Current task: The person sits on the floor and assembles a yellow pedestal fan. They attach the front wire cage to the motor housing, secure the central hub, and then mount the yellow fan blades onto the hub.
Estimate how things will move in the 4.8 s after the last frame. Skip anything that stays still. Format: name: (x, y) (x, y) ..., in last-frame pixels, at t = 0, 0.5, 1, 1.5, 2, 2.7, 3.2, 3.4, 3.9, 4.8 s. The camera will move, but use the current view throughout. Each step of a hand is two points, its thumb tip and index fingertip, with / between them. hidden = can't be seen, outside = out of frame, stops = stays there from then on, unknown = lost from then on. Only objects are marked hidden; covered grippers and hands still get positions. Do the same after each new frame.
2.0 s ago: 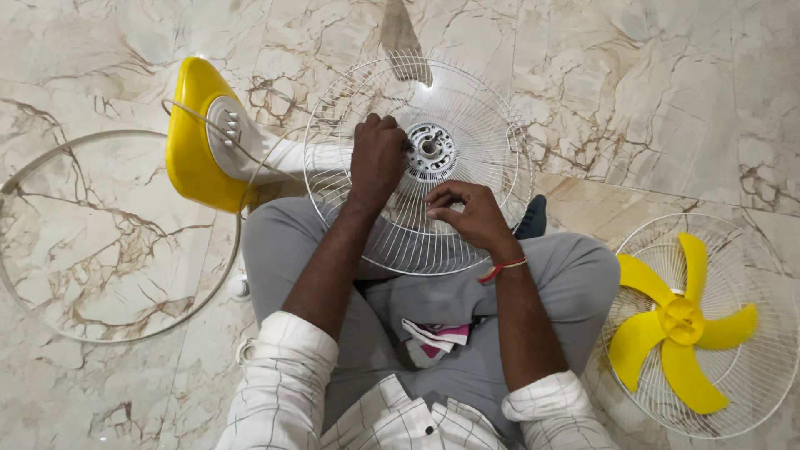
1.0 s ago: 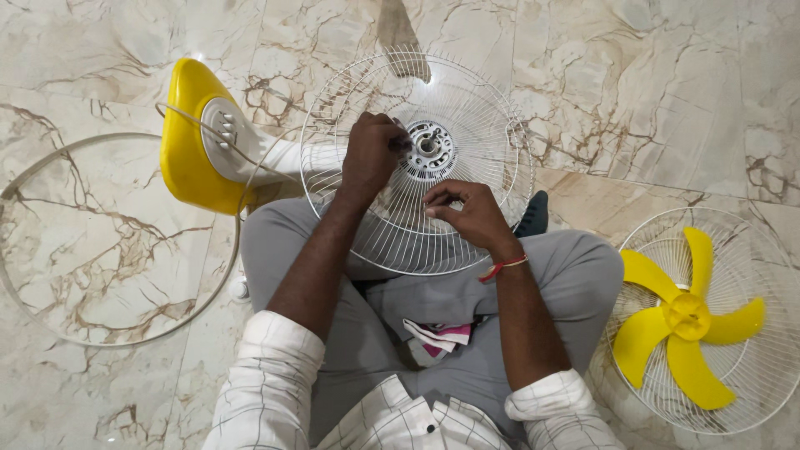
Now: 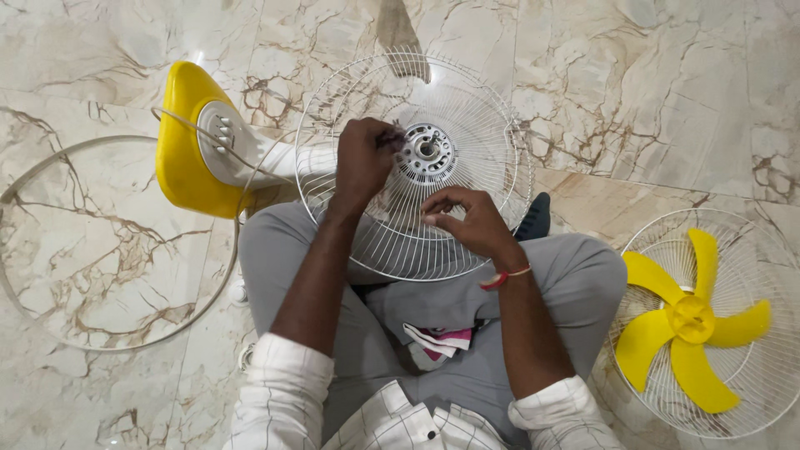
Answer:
small purple cleaning rag: (395, 139) (443, 200) (489, 168) (483, 208) (487, 206) (491, 104) (483, 115) (454, 139) (453, 143) (474, 152)
left hand: (399, 142)/(398, 133) (437, 204)/(438, 187) (369, 222)/(311, 151) (355, 166)/(316, 139) (372, 186)/(332, 141) (360, 174)/(339, 147) stops
right hand: (426, 222)/(422, 213) (437, 215)/(450, 181) (492, 170)/(501, 159) (486, 198)/(490, 198) (491, 197)/(502, 193) (494, 105)/(492, 94) (483, 118)/(478, 110) (473, 149)/(460, 143) (465, 161)/(454, 154) (476, 175)/(469, 154)

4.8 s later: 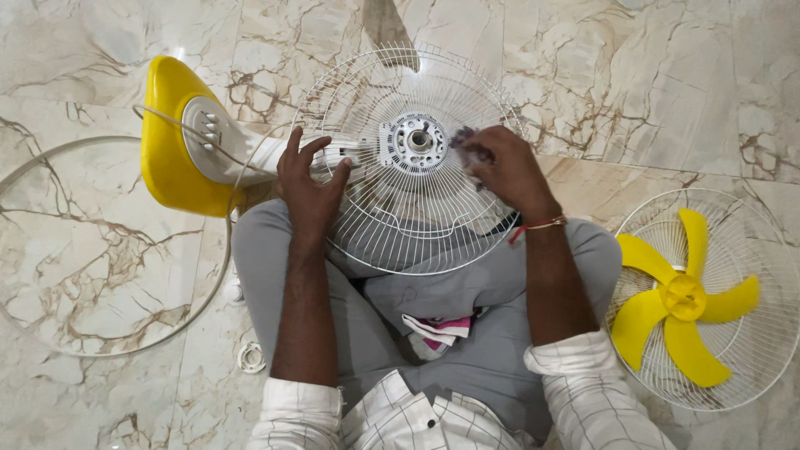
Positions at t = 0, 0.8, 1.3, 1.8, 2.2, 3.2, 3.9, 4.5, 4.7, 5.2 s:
small purple cleaning rag: (466, 143) (431, 143) (466, 163) (486, 177) (441, 159) (459, 183) (426, 163) (419, 170) (422, 226) (402, 206)
right hand: (469, 166)/(462, 144) (447, 167)/(439, 148) (473, 174)/(477, 166) (493, 192)/(495, 186) (450, 176)/(453, 169) (463, 196)/(464, 185) (429, 181)/(430, 170) (425, 187)/(420, 177) (437, 228)/(424, 223) (418, 216)/(405, 212)

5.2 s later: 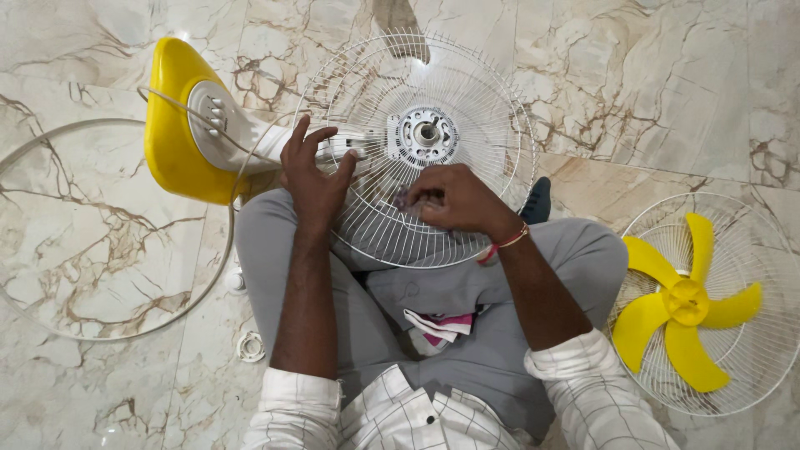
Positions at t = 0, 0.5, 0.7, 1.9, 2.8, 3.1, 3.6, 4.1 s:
small purple cleaning rag: (408, 199) (385, 176) (353, 215) (378, 180) (437, 262) (444, 181) (421, 229) (571, 129)
left hand: (354, 159)/(335, 136) (351, 157)/(335, 135) (341, 152)/(334, 133) (339, 151)/(337, 133) (341, 153)/(337, 135) (340, 153)/(337, 135) (342, 154)/(339, 135) (331, 157)/(320, 165)
right hand: (423, 209)/(410, 205) (403, 192)/(390, 182) (376, 215)/(360, 206) (392, 199)/(388, 178) (441, 251)/(435, 248) (453, 187)/(450, 175) (439, 228)/(431, 219) (571, 136)/(576, 123)

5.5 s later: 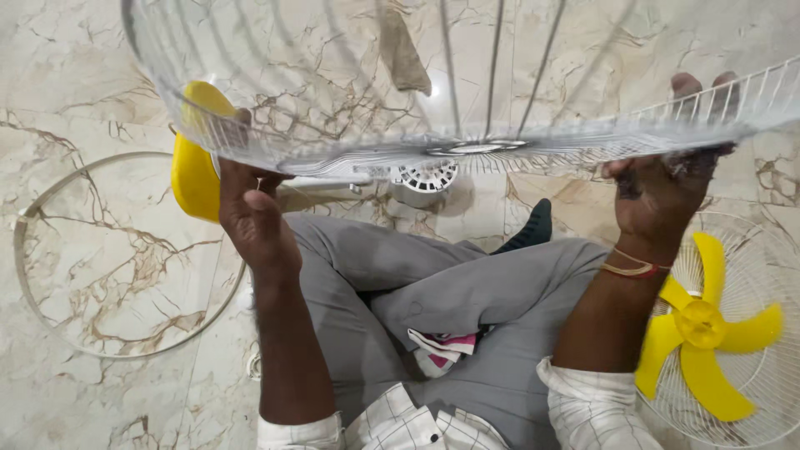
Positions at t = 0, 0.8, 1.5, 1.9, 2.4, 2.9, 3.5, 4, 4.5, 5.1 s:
white wire fan cage: (462, 112) (429, 154) (424, 159) (427, 160) (419, 166) stops
small purple cleaning rag: (688, 162) (606, 150) (565, 143) (594, 142) (536, 237) (416, 332) (394, 331) stops
white plastic ring nut: (255, 366) (255, 366) (255, 366) (255, 366) (255, 366) (255, 366) (323, 286) (395, 201) (398, 163) (421, 157)
left hand: (257, 195)/(233, 130) (304, 170)/(284, 136) (317, 170)/(288, 141) (297, 164)/(278, 149) (261, 240)/(248, 229) (269, 329)/(249, 299) (259, 345)/(231, 342) (390, 180)/(386, 186) (379, 174)/(370, 166) (308, 207)/(285, 160)
right hand: (655, 148)/(714, 91) (594, 148)/(579, 131) (548, 154)/(544, 141) (573, 144)/(580, 128) (513, 230)/(532, 224) (418, 348)/(404, 314) (409, 352)/(401, 342) (398, 231)/(387, 174) (406, 195)/(400, 141) (426, 185)/(415, 148)

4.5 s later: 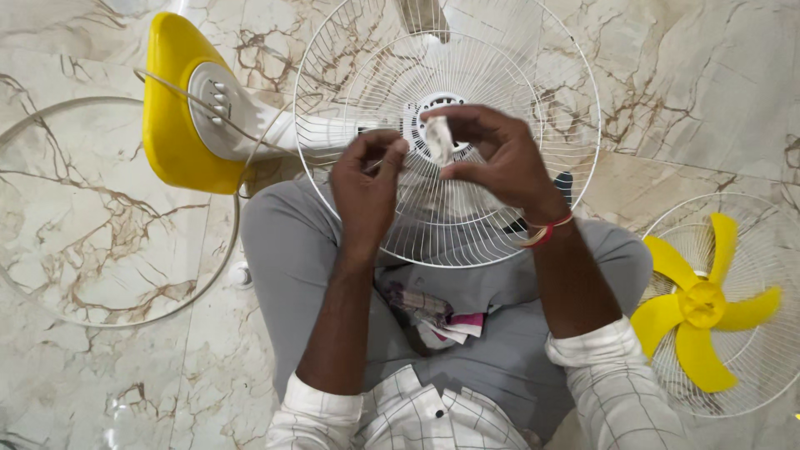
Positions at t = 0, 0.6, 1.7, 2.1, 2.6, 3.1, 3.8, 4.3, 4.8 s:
white plastic ring nut: (438, 139) (450, 129) (447, 133) (448, 134) (445, 128) stops
left hand: (404, 146)/(393, 135) (319, 175)/(294, 121) (314, 145)/(287, 119) (314, 145)/(288, 119) (442, 168)/(426, 112) (436, 174)/(424, 113) (435, 179)/(428, 127) (438, 183)/(428, 129) (433, 186)/(427, 122)
right hand: (438, 174)/(436, 111) (449, 158)/(441, 117) (438, 157)/(439, 98) (453, 152)/(435, 106) (455, 142)/(454, 110) (458, 141)/(454, 107) (447, 146)/(440, 102) (463, 127)/(461, 120) (443, 151)/(442, 106)

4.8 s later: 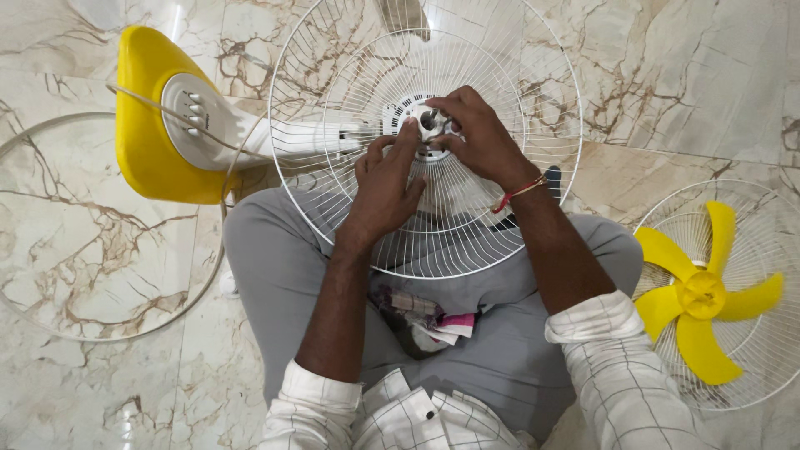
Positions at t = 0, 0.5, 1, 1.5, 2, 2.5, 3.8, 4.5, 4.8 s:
right hand: (430, 149)/(426, 105) (427, 149)/(429, 110) (424, 149)/(432, 111) (429, 146)/(437, 114) (426, 145)/(427, 103) (431, 153)/(435, 112) (430, 150)/(451, 126) (424, 149)/(442, 123) (446, 139)/(427, 109)

